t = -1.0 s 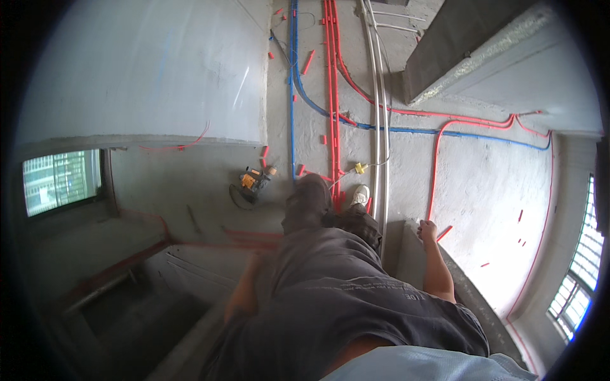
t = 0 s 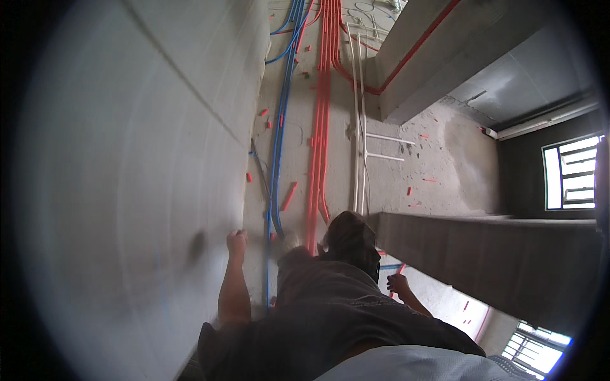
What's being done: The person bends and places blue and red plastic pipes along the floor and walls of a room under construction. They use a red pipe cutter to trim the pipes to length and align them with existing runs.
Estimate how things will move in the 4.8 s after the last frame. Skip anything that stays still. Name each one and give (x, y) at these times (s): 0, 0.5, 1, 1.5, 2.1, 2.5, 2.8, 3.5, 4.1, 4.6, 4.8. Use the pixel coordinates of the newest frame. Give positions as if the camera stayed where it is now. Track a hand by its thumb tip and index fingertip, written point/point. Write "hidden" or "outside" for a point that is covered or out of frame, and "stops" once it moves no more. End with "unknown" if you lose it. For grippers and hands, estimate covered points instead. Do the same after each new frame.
left hand: (245, 230)/(247, 236) (277, 189)/(273, 196) (276, 104)/(273, 109) (271, 67)/(275, 70) (267, 71)/(269, 74) (267, 71)/(270, 75) stops
right hand: (388, 276)/(387, 279) (401, 151)/(400, 154) (385, 61)/(388, 64) (326, 34)/(328, 36) (298, 27)/(301, 31) (288, 25)/(293, 29) stops

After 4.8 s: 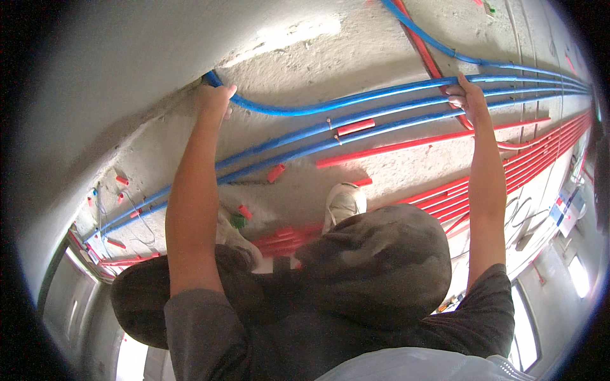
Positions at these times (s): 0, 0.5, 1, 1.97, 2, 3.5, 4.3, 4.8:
bent blue plastic pipe: (350, 100) (364, 92) (346, 99) (324, 127) (327, 128) hidden hidden hidden
left hand: (234, 88)/(224, 99) (213, 89)/(210, 105) (222, 88)/(215, 102) (241, 90)/(240, 91) (238, 97)/(238, 97) (196, 369)/(202, 367) (111, 333)/(112, 333) (83, 297)/(85, 299)
right hand: (459, 73)/(451, 82) (445, 71)/(438, 88) (428, 83)/(433, 77) (435, 145)/(435, 141) (433, 147)/(434, 142) (58, 278)/(57, 276) (62, 284)/(63, 284) (57, 288)/(60, 288)

